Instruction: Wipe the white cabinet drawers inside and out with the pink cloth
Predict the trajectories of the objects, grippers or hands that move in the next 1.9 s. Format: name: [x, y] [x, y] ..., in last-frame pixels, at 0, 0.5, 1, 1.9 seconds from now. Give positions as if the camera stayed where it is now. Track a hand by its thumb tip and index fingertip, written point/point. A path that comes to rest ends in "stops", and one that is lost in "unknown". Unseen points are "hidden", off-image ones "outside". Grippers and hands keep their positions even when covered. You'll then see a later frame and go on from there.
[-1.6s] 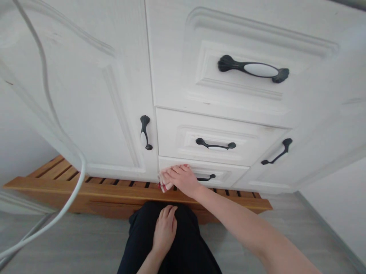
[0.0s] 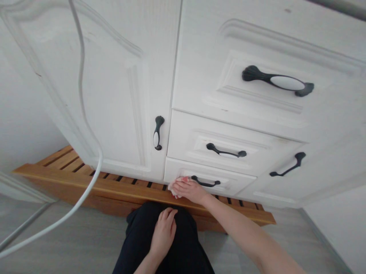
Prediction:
pink cloth with red pattern: [178, 186] [232, 198] [259, 253] [240, 258]
left hand: [173, 219]/[178, 211] [175, 220]/[180, 212] [201, 243]/[205, 230] [236, 260]/[230, 259]
right hand: [182, 190]/[173, 188] [237, 201]/[227, 198] [263, 256]/[259, 244] [247, 267]/outside

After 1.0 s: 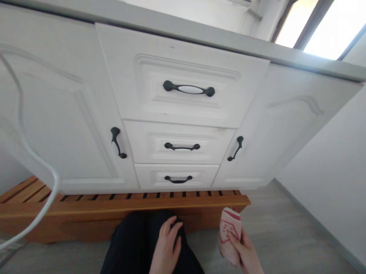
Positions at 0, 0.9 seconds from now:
pink cloth with red pattern: [230, 231] [207, 238]
left hand: [177, 238]/[182, 225] [201, 240]/[200, 242]
right hand: [231, 233]/[231, 224] [212, 244]/[217, 249]

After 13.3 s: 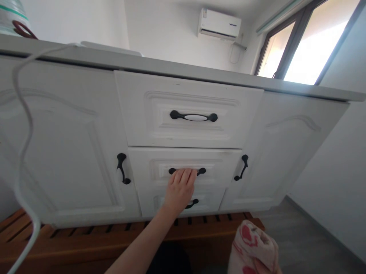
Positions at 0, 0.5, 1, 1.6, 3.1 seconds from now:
pink cloth with red pattern: hidden hidden [152, 154] [153, 189] [192, 173]
left hand: [192, 181]/[196, 172] [183, 204]/[187, 189] [160, 268]/[162, 251] stops

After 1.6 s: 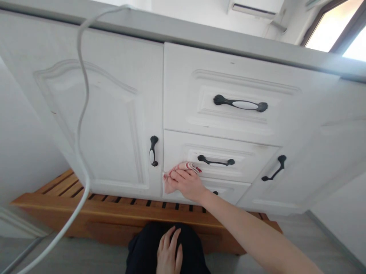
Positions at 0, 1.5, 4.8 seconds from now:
pink cloth with red pattern: [179, 175] [229, 167] [220, 182]
right hand: [174, 184]/[170, 182] [227, 173]/[219, 162] [219, 186]/[212, 179]

